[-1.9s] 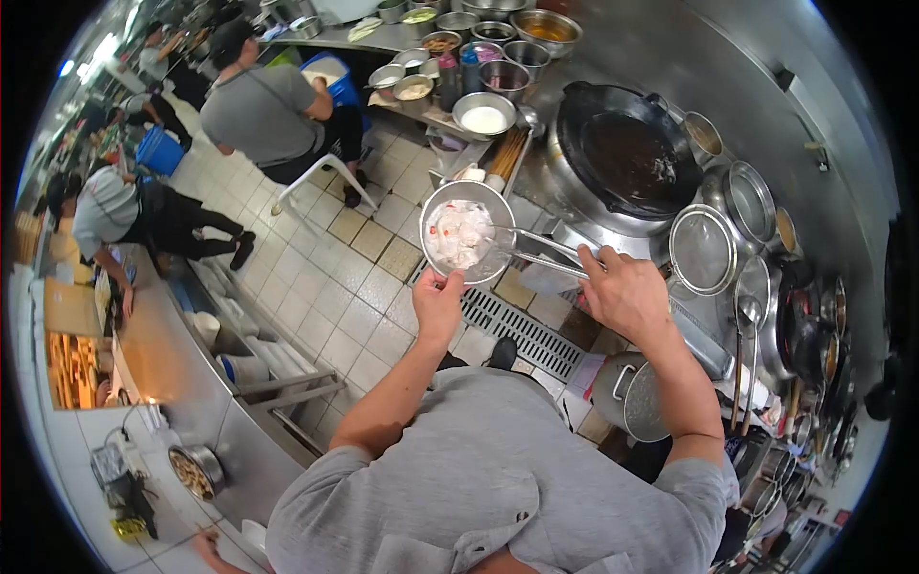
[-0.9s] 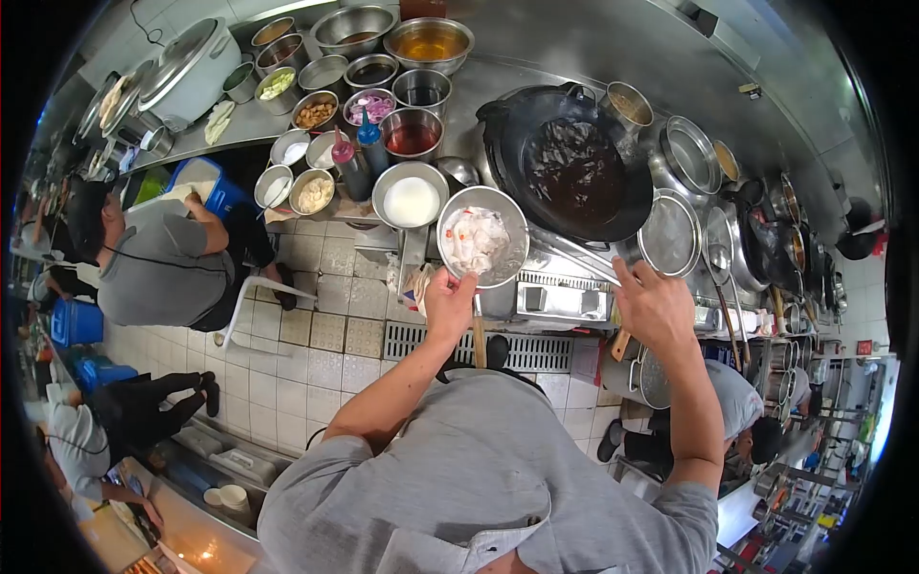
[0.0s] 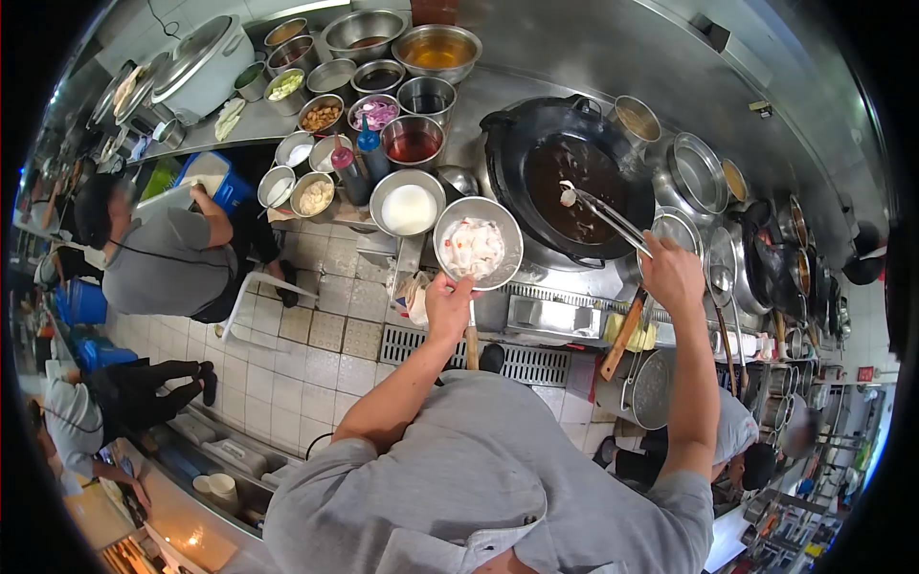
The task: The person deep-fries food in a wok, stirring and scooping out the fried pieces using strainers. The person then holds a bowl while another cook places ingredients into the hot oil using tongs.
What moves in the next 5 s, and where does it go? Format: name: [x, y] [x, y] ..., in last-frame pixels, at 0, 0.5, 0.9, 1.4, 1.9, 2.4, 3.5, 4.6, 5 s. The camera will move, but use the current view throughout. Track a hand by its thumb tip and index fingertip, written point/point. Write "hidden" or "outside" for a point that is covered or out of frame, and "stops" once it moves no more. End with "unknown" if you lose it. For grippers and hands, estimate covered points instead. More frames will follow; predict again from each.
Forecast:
small steel bowl: [478, 244] [475, 252] [502, 255] [477, 249] [479, 260] [507, 262] [514, 264] [498, 268] [507, 275]
metal tongs: [612, 220] [657, 223] [568, 263] [599, 215] [592, 207] [575, 249] [554, 254] [655, 239] [611, 291]
left hand: [470, 275]/[466, 286] [464, 287]/[458, 297] [481, 290]/[475, 298] [468, 281]/[463, 287] [460, 290]/[451, 297] [477, 290]/[465, 296] [484, 290]/[471, 297] [485, 298]/[480, 302] [498, 314]/[492, 323]
right hand: [647, 256]/[651, 236] [671, 257]/[678, 244] [612, 289]/[611, 261] [636, 249]/[638, 224] [622, 239]/[622, 208] [632, 270]/[625, 242] [611, 269]/[599, 241] [668, 262]/[673, 246] [648, 319]/[650, 294]

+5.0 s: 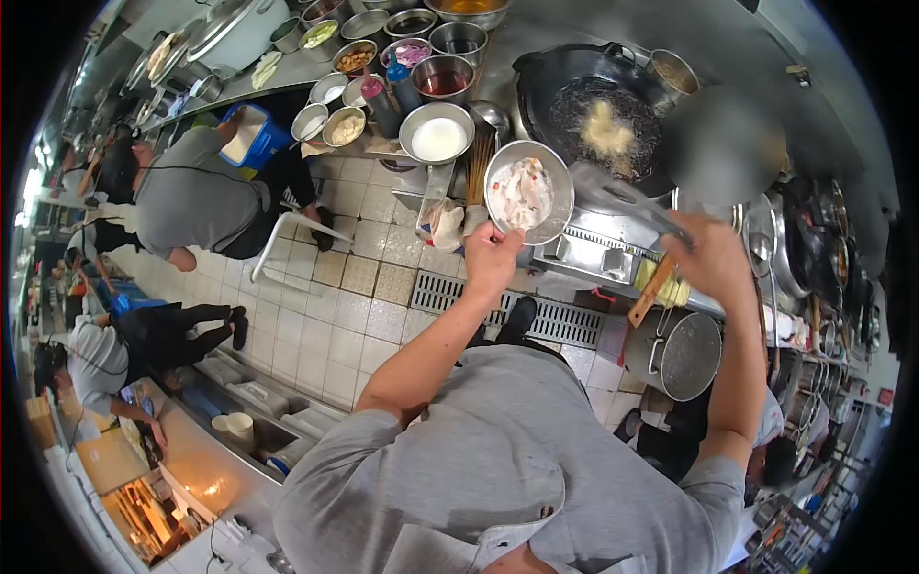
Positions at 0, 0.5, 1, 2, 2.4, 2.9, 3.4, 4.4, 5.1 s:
small steel bowl: [528, 192] [510, 197] [509, 199] [542, 189] [532, 189] [536, 195] [546, 188] [537, 243] [553, 236]
metal tongs: [635, 205] [616, 208] [685, 186] [639, 157] [622, 130] [602, 208] [677, 180] [612, 299] [693, 199]
left hand: [518, 232]/[512, 241] [506, 235]/[498, 248] [500, 235]/[489, 248] [529, 221]/[518, 229] [523, 217]/[514, 226] [523, 233]/[513, 246] [541, 220]/[531, 230] [524, 285]/[515, 299] [552, 266]/[547, 277]
right hand: [675, 238]/[677, 213] [661, 252]/[667, 227] [701, 214]/[711, 207] [700, 186]/[692, 155] [660, 146]/[659, 129] [662, 226]/[658, 196] [728, 223]/[727, 194] [683, 327]/[679, 287] [736, 231]/[732, 205]

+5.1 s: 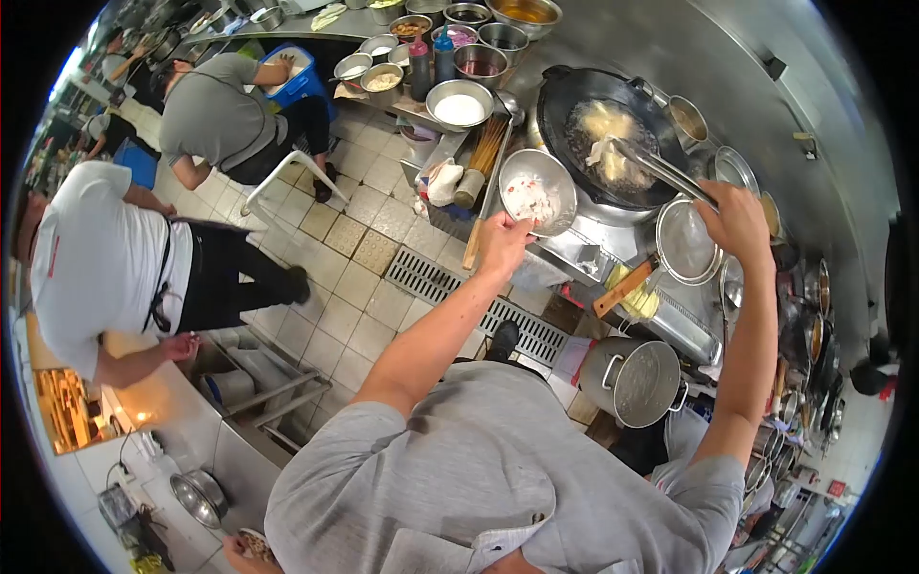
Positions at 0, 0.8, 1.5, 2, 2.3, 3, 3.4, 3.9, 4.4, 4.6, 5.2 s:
small steel bowl: [537, 194] [533, 225] [525, 205] [494, 207] [519, 214] [531, 198] [498, 207] [512, 206] [543, 195] [530, 203] [521, 208]
metal tongs: [666, 172] [575, 221] [681, 187] [700, 160] [570, 250] [659, 165] [629, 124] [554, 222] [687, 196] [679, 197] [589, 224]
left hand: [531, 220]/[524, 229] [504, 251]/[489, 258] [512, 231]/[503, 240] [477, 237]/[474, 238] [495, 246]/[484, 256] [525, 230]/[515, 238] [491, 238]/[482, 249] [501, 242]/[489, 253] [535, 227]/[525, 236] [521, 234]/[512, 245] [504, 244]/[492, 255]
right hand: [703, 204]/[702, 185] [630, 246]/[624, 213] [715, 219]/[716, 202] [725, 209]/[735, 193] [630, 281]/[633, 250] [699, 196]/[699, 177] [651, 155]/[662, 146] [600, 251]/[605, 228] [718, 230]/[723, 215] [702, 218]/[710, 215] [643, 252]/[646, 222]

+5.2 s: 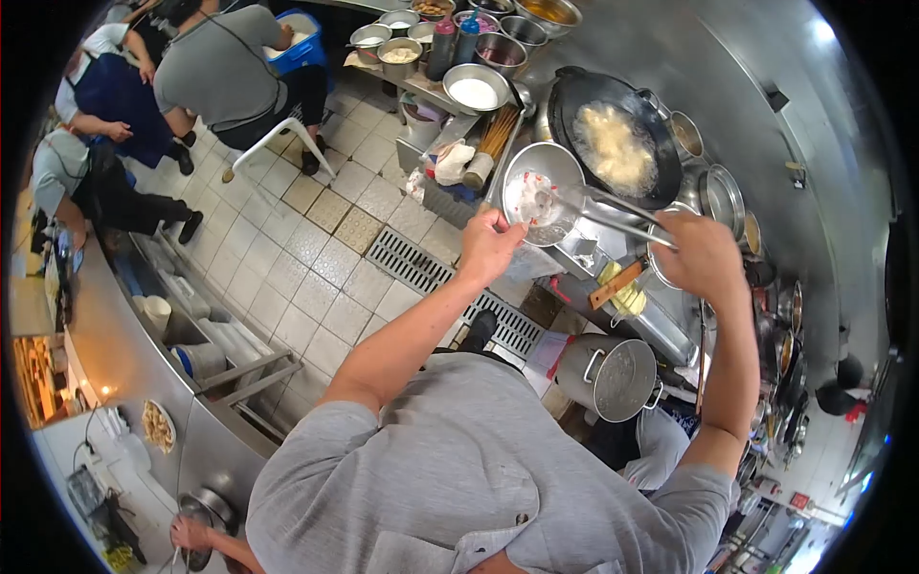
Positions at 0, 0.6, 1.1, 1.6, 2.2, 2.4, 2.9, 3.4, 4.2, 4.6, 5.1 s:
small steel bowl: [543, 194] [575, 175] [564, 179] [580, 188] [553, 174] [542, 177] [577, 192] [614, 198] [631, 214] [638, 219] [624, 198]
metal tongs: [617, 215] [695, 198] [721, 177] [627, 204] [628, 149] [654, 123] [617, 221] [732, 213] [730, 187] [670, 237] [715, 221]
left hand: [522, 227]/[509, 236] [560, 205]/[550, 216] [545, 210]/[537, 216] [556, 219]/[543, 227] [538, 202]/[530, 213] [527, 205]/[518, 216] [550, 223]/[536, 230] [589, 221]/[581, 227] [601, 239]/[595, 243] [606, 240]/[597, 247] [598, 219]/[591, 226]
right hand: [665, 246]/[668, 220] [722, 233]/[725, 216] [732, 215]/[741, 204] [668, 233]/[668, 212] [659, 171]/[663, 165] [671, 141]/[677, 135] [669, 246]/[666, 226] [755, 248]/[756, 228] [745, 220]/[748, 200] [701, 263]/[703, 249] [737, 252]/[738, 238]

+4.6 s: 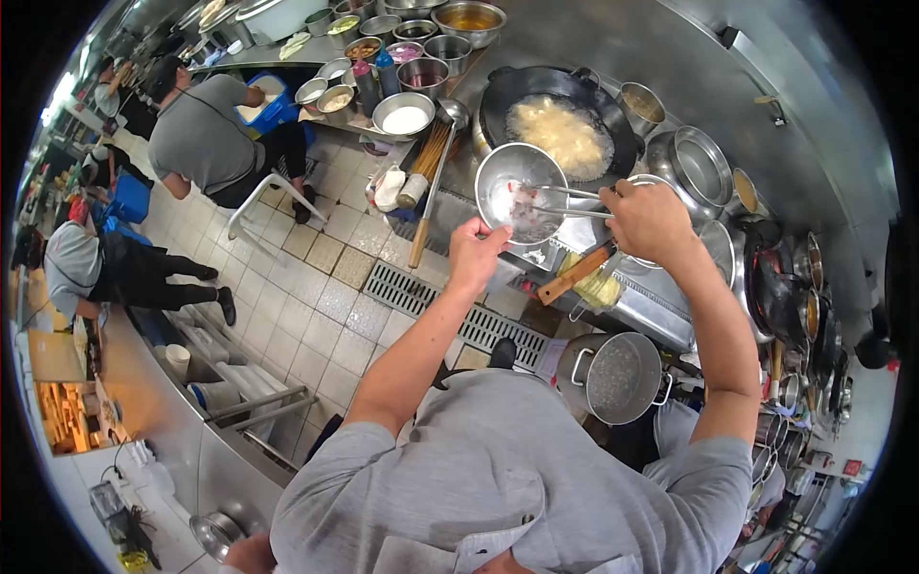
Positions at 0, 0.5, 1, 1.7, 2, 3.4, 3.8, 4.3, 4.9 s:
small steel bowl: [521, 194] [520, 178] [460, 197] [416, 196] [356, 267] [235, 513] stops
metal tongs: [572, 202] [632, 172] [624, 171] [725, 229] [696, 192] [677, 257] [600, 378] [548, 368] [544, 373]
left hand: [509, 227]/[501, 236] [512, 208]/[505, 217] [452, 232]/[447, 237] [399, 242]/[395, 241] [360, 311]/[362, 314] [239, 499]/[248, 487] [287, 427]/[287, 425] [348, 466]/[340, 460] [376, 414]/[373, 407]
right hand: [619, 222]/[620, 205] [677, 199]/[675, 183] [648, 194]/[654, 189] [732, 247]/[735, 249] [718, 217]/[722, 213] [662, 306]/[671, 306] [594, 422]/[604, 420] [578, 400]/[578, 401] [562, 417]/[572, 407]

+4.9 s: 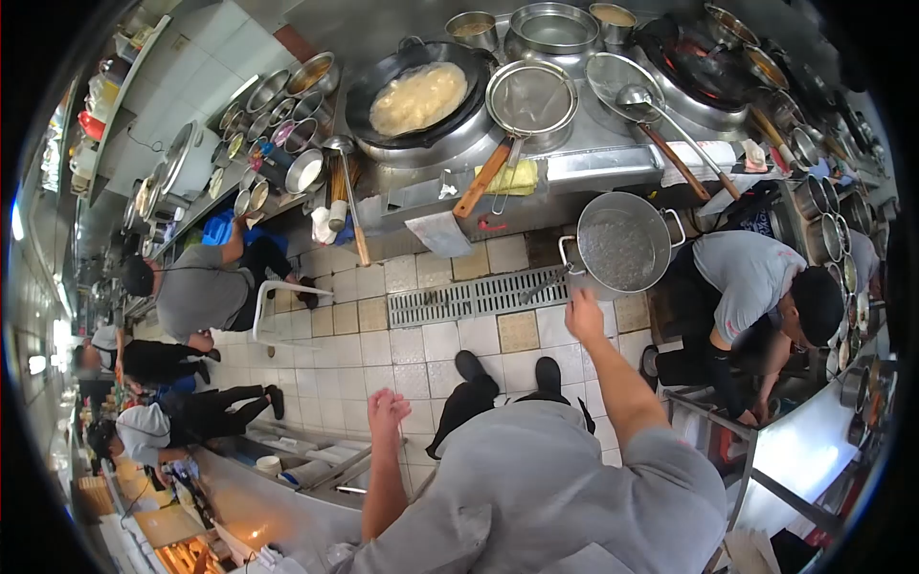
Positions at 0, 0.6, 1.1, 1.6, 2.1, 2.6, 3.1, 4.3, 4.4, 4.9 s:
metal tongs: [546, 286] [581, 290] stops
white cloth: [438, 234] [440, 230] [428, 254] [414, 270] [432, 255] [432, 247] [424, 223] stops
wire strainer with wooden handle: [531, 98] [531, 98] [531, 98] [531, 98] [531, 98] [531, 98] [532, 99] [542, 20] [567, 8] outside
fine mesh strainer with metal handle: [531, 100] [531, 100] [531, 100] [531, 100] [532, 101] [553, 23] [617, 88] [531, 92] stops
left hand: [389, 392]/[388, 390] [425, 235]/[419, 234] [413, 257]/[420, 256] [396, 306]/[404, 306] [432, 292]/[439, 289] [434, 285]/[437, 276] [474, 185]/[479, 190] [507, 224]/[507, 212] [489, 244]/[489, 232] [389, 406]/[387, 405]
right hand: [571, 308]/[575, 293] [523, 479]/[526, 482] [534, 428]/[537, 434] [441, 291]/[439, 300] [530, 165]/[518, 166] [582, 96]/[587, 83] [596, 197]/[596, 187] [503, 161]/[501, 151] [537, 137]/[540, 128] [522, 103]/[523, 97]

